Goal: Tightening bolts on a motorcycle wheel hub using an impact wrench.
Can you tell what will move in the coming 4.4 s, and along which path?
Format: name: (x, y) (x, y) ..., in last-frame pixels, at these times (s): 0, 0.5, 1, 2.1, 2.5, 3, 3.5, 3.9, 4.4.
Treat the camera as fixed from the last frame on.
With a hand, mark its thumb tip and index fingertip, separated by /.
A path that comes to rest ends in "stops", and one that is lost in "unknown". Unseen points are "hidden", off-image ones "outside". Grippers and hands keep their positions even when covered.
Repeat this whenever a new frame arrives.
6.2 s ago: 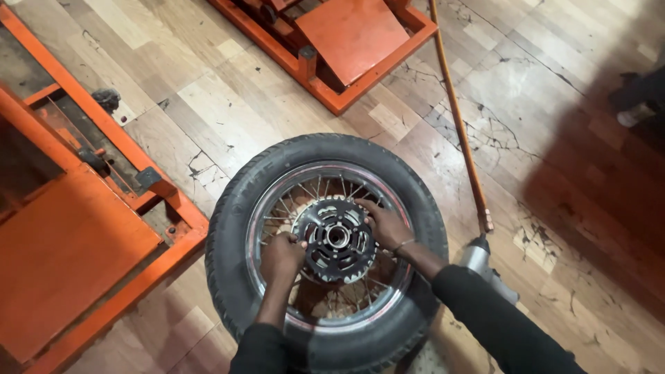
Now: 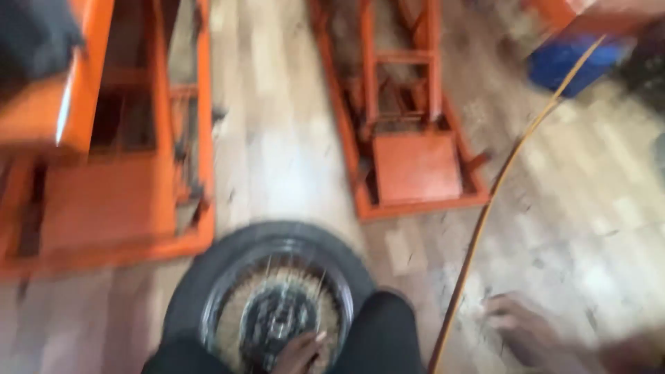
handful of small metal nuts: hidden hidden outside (218, 345) (219, 346) (228, 342) (235, 341) (229, 335) (222, 327)
right hand: (492, 303)/(481, 301) outside (285, 340)/(286, 331) (278, 334)/(292, 333) (276, 336)/(290, 335) (273, 337)/(291, 337) (239, 339)/(245, 340) (265, 346)/(261, 334) (263, 342)/(266, 336)

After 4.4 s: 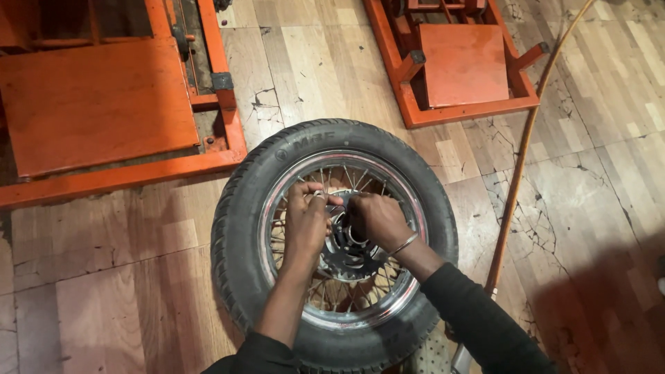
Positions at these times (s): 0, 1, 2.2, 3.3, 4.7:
handful of small metal nuts: (318, 194) (336, 196) (335, 200) (306, 190) (322, 195)
left hand: (321, 196)/(322, 186) (344, 197)/(338, 189) (341, 206)/(339, 191) (306, 185)/(314, 186) (328, 191)/(328, 192)
right hand: (351, 217)/(353, 212) (353, 221)/(354, 209) (352, 210)/(361, 209) (340, 235)/(341, 217) (341, 208)/(343, 197)

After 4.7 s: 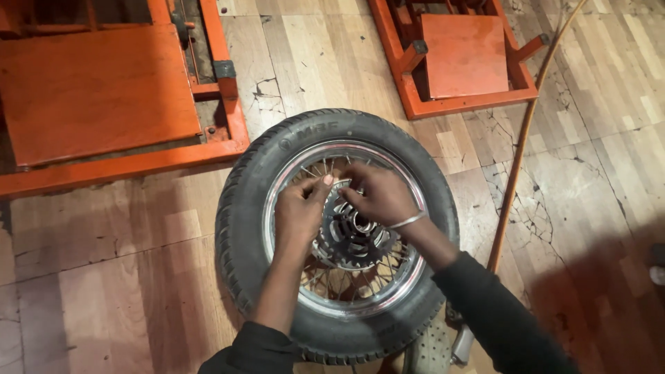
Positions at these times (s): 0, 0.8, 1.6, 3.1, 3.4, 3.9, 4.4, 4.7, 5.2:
steel wrench socket: hidden hidden hidden (321, 216) (328, 223) (329, 226) (333, 228) hidden hidden
left hand: (331, 180)/(330, 181) (326, 191)/(329, 185) (332, 194)/(334, 181) (331, 195)/(336, 193) (331, 194)/(336, 198) (328, 202)/(336, 200) (334, 201)/(342, 200) (343, 208)/(352, 198) (322, 198)/(323, 177)
right hand: (343, 198)/(345, 187) (385, 235)/(382, 224) (378, 220)/(394, 227) (373, 244)/(371, 233) (368, 248)/(371, 238) (361, 238)/(380, 244) (360, 250)/(379, 243) (365, 230)/(372, 213) (362, 238)/(354, 229)

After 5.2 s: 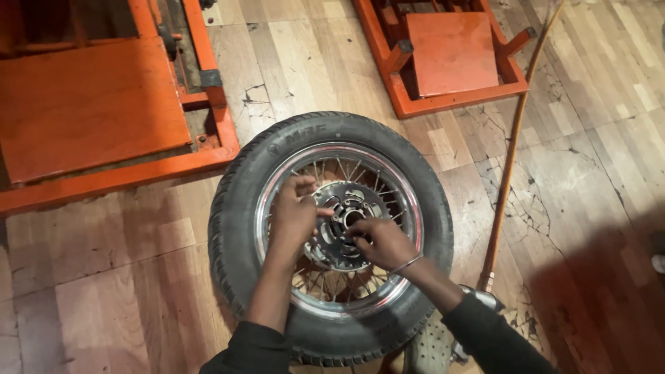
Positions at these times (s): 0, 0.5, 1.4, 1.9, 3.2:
silver pneumatic impact wrench: (476, 310) (476, 310) (476, 310) (476, 310) (518, 305)
left hand: (315, 203)/(316, 181) (317, 186)/(314, 179) (310, 187)/(317, 185) (314, 189)/(321, 186) (416, 293)/(413, 281)
right hand: (356, 240)/(349, 231) (350, 240)/(341, 230) (341, 234)/(352, 232) (339, 245)/(351, 232) (489, 348)/(506, 329)

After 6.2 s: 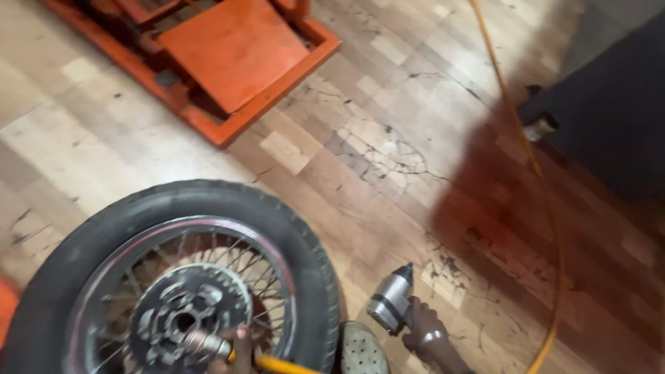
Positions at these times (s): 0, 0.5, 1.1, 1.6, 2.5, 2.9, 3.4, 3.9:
silver pneumatic impact wrench: (393, 300) (405, 291) outside outside outside (65, 330) (170, 359) (132, 344)
orange air hose with coupler: (540, 182) (450, 85) (405, 105) (405, 116) (421, 191) (446, 165) (433, 147) (428, 158)
left hand: (235, 331)/(237, 330) (221, 364)/(250, 366) outside outside outside outside outside outside
right hand: (405, 340)/(411, 304) (371, 355)/(366, 321) outside outside outside (34, 367)/outside outside/(186, 368) outside

